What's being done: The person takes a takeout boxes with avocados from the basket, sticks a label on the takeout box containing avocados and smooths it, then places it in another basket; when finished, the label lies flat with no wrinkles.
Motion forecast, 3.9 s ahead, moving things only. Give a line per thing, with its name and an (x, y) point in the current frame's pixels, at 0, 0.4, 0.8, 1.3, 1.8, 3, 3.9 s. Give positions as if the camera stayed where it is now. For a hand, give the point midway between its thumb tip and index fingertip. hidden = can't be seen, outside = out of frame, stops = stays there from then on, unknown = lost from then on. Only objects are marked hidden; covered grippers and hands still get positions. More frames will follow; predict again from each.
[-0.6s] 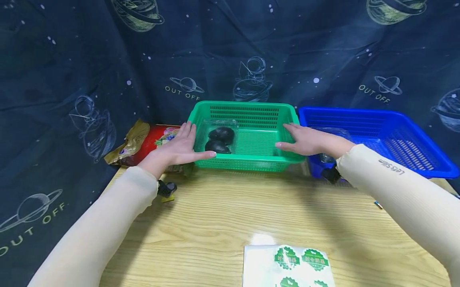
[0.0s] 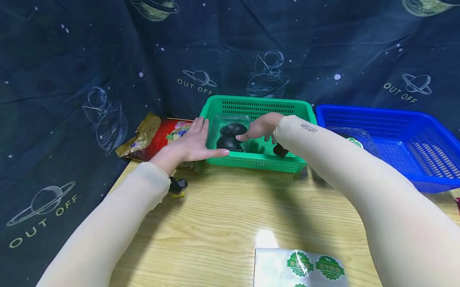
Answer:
clear takeout box with two avocados: (231, 136) (232, 135) (232, 134) (229, 132) (231, 133) (317, 209) (309, 207)
right hand: (235, 136) (233, 132) (228, 121) (224, 117) (228, 115) (336, 202) (326, 205)

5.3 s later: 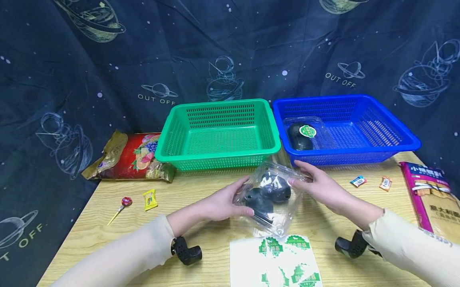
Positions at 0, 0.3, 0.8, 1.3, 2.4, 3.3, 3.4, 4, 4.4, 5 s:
round green label: (271, 247) (271, 247) (271, 247) (271, 247) (271, 247) (271, 247) (271, 247) (270, 255) (278, 258) (277, 201)
left hand: (246, 190) (243, 188) (233, 181) (231, 194) (228, 240) (251, 249) (252, 251) (253, 250) (253, 249) (246, 243)
right hand: (283, 170) (274, 170) (283, 180) (281, 182) (283, 234) (262, 251) (259, 249) (260, 250) (265, 248) (267, 198)

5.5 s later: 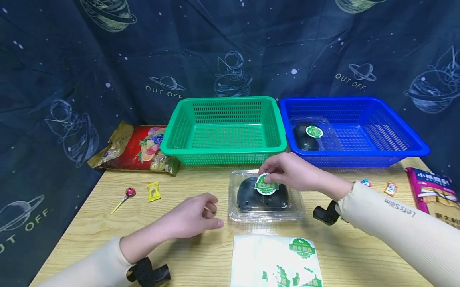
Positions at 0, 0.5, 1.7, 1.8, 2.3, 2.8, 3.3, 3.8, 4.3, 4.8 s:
round green label: (267, 184) (262, 189) (260, 191) (260, 191) (260, 191) (260, 187) (261, 185) (260, 188) stops
left hand: (218, 209) (243, 192) (244, 193) unknown
right hand: (256, 178) (250, 184) (256, 188) (261, 190) (255, 212) (242, 207) (243, 207) (243, 205) (249, 201) (261, 209)

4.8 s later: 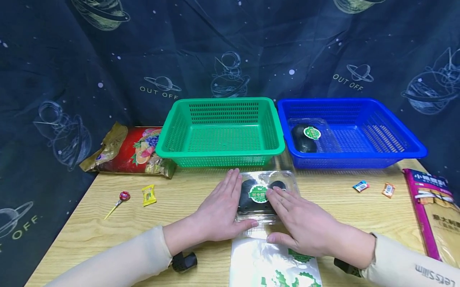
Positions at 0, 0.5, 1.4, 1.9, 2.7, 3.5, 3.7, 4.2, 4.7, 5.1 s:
right hand: (260, 213) (253, 224) (242, 215) (255, 213) (244, 216) (262, 213) (266, 213) (255, 211) (241, 208) (254, 206)

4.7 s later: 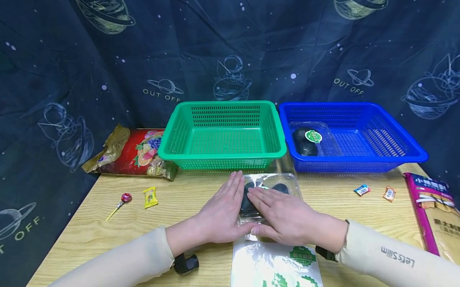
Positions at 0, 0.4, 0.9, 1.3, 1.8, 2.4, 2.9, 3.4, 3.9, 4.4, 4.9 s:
right hand: (243, 210) (256, 208) (260, 218) (253, 219) (268, 217) (255, 217) (241, 211) (250, 209) (263, 214) (249, 218) (254, 216)

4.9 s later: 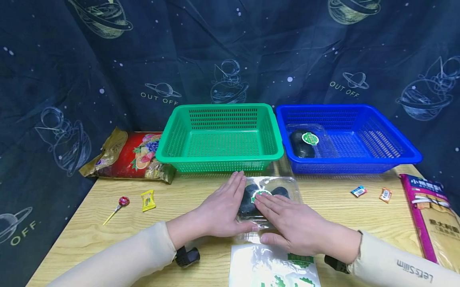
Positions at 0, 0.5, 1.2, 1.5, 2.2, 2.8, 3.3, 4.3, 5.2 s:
clear takeout box with two avocados: (267, 202) (267, 202) (268, 202) (269, 202) (267, 202) (268, 202) (269, 202) (267, 206) (277, 206)
round green label: (262, 197) (263, 199) (264, 196) (264, 196) (262, 199) (264, 196) (264, 200) (266, 199) (279, 201)
right hand: (251, 218) (268, 214) (237, 216) (235, 211) (256, 211) (243, 219) (263, 221) (286, 191) (288, 191)

